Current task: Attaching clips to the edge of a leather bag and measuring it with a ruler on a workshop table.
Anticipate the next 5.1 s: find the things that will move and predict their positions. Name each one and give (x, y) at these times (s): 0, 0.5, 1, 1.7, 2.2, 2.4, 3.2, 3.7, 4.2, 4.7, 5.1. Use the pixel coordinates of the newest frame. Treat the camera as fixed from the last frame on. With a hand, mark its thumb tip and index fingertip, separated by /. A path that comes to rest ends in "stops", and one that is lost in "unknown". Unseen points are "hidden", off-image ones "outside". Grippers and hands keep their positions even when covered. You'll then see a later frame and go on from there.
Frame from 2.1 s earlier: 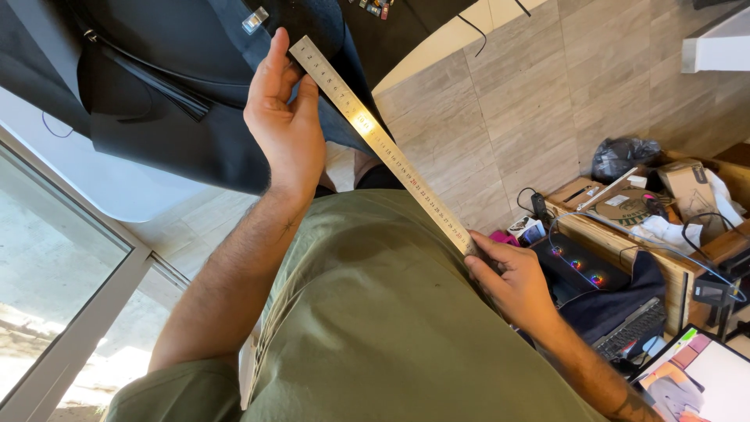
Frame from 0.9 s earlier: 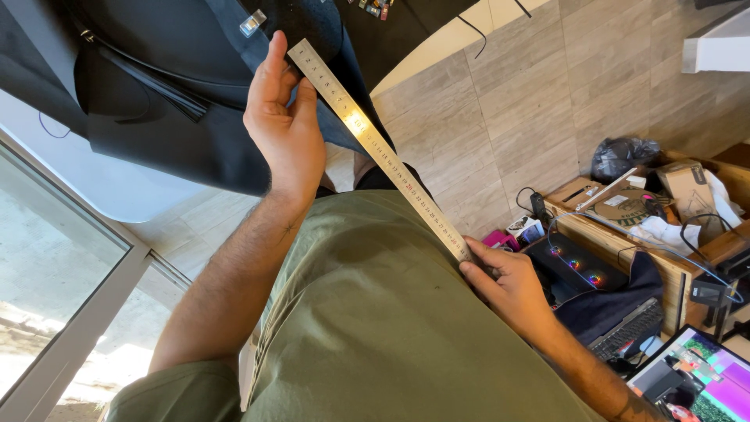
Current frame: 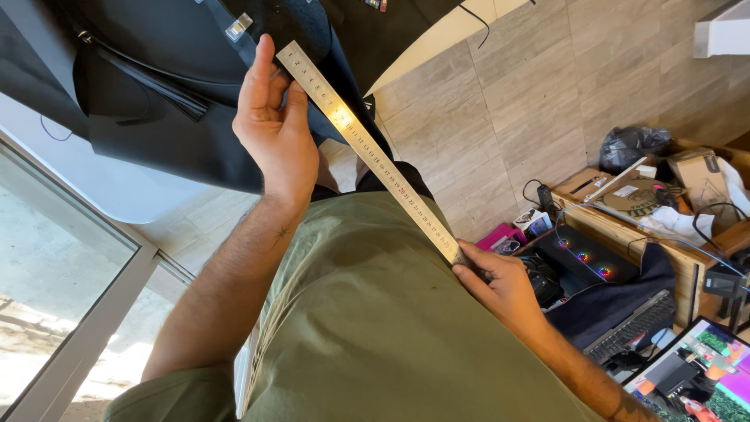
steel ruler: (371, 155) (370, 156) outside outside stops
black leather bag: (308, 45) (285, 31) (236, 32) (269, 79) (262, 77) (256, 73) (251, 71) (265, 77) (252, 73) (257, 72) (281, 68)
silver sewing clip: (239, 26) (233, 29) (218, 71) (232, 113) (239, 97) (224, 92) hidden hidden hidden hidden hidden
silver sewing clip: hidden outside (185, 34) (216, 77) (217, 61) (204, 54) (197, 59) hidden hidden hidden hidden
pink sewing clip: hidden hidden outside (205, 44) (204, 28) (192, 20) (187, 30) (205, 32) (189, 30) (200, 36) hidden
green sewing clip: hidden hidden (261, 8) (299, 90) (284, 77) (278, 72) (283, 68) hidden hidden hidden hidden
green sewing clip: hidden hidden outside (294, 43) (287, 28) (277, 23) (272, 30) (279, 38) (274, 32) (284, 38) (358, 26)
pale green sewing clip: hidden hidden outside (287, 5) outside outside outside outside outside outside outside
yellow-green sewing clip: hidden outside (282, 43) (312, 118) (312, 105) (302, 103) (293, 110) (307, 111) (301, 110) (304, 112) (328, 105)
left hand: (297, 86)/(266, 42) (289, 89)/(257, 43) (261, 109)/(240, 80) (257, 146)/(240, 153) (224, 88)/(241, 104) (207, 79)/(222, 104) (194, 43)/(212, 60) (213, 47)/(227, 62) (179, 53)/(187, 52) (181, 22)/(201, 39) (209, 31)/(233, 43)
right hand: (457, 268)/(455, 241) (464, 271)/(467, 248) (457, 66)/(470, 46) (365, 30)/(364, 20) (279, 70)/(313, 101) (278, 63)/(308, 98) (285, 60)/(315, 94) (274, 31)/(296, 62) (273, 23)/(297, 61) (288, 35)/(300, 69) outside/(337, 20)

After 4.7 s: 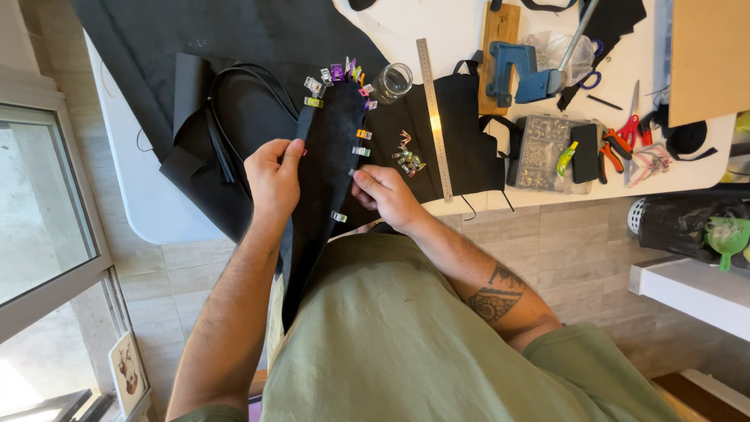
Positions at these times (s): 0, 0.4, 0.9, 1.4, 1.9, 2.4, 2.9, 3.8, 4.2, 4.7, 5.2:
black leather bag: (323, 182) (343, 188) (328, 182) (330, 180) (333, 187) (337, 183) (336, 183) (338, 183) (342, 182) stops
yellow sewing clip: (313, 102) (333, 112) (329, 102) (324, 105) (312, 126) hidden hidden hidden hidden hidden hidden
green sewing clip: (353, 172) (400, 185) hidden hidden hidden hidden hidden hidden hidden hidden hidden
pale green sewing clip: (361, 151) (381, 157) (368, 151) (379, 159) hidden hidden hidden hidden hidden hidden hidden
orange sewing clip: (363, 135) (384, 140) (374, 135) (374, 135) (385, 141) (401, 142) hidden hidden hidden hidden hidden
clear sewing clip: (313, 86) (332, 97) (339, 86) (339, 86) (339, 86) (345, 87) (323, 99) hidden hidden hidden hidden
purple sewing clip: (336, 73) (354, 83) (376, 73) (376, 73) (376, 73) (376, 73) (376, 73) (376, 73) (392, 69) (370, 76) (348, 84)
yellow-green sewing clip: (339, 217) (359, 221) (349, 217) stops
left hand: (297, 139)/(302, 151) (314, 154)/(322, 164) (300, 128)/(312, 125) (320, 100)/(320, 106) (314, 109)/(324, 112) (327, 88)/(328, 95) (316, 75)/(327, 90) (347, 63)/(351, 61) (378, 76)/(375, 74) (339, 66)/(339, 76) (362, 91)/(355, 89)
right hand: (356, 172)/(353, 192) (400, 168)/(389, 176) (373, 148)/(372, 173) (387, 156)/(381, 178) (387, 140)/(382, 161) (404, 142)/(393, 155) (390, 108)/(392, 135) (409, 97)/(405, 115) (393, 93)/(390, 100) (401, 90)/(395, 99) (440, 107)/(422, 111)

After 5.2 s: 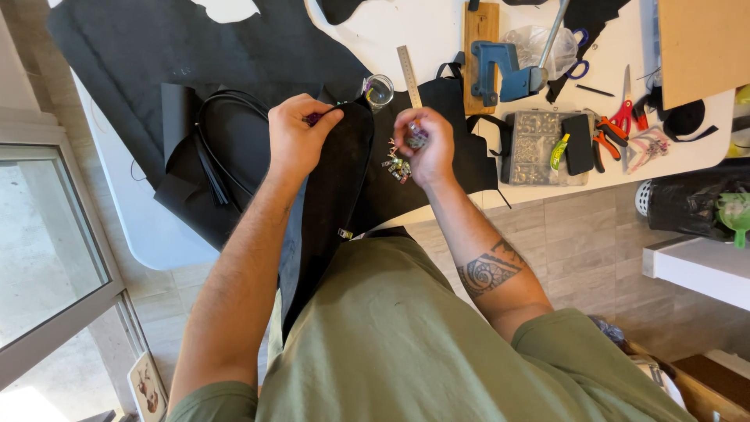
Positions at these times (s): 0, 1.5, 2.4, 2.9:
black leather bag: (330, 204) (333, 220) (347, 203) (346, 200)
purple sewing clip: (312, 118) (338, 179) (436, 192) (445, 181)
left hand: (341, 111)/(334, 110) (368, 112)/(359, 124) (383, 106)/(374, 115) (370, 108)/(374, 116)
right hand: (419, 119)/(402, 124) (388, 133)/(371, 154) (413, 158)/(398, 170) (417, 154)/(406, 165)

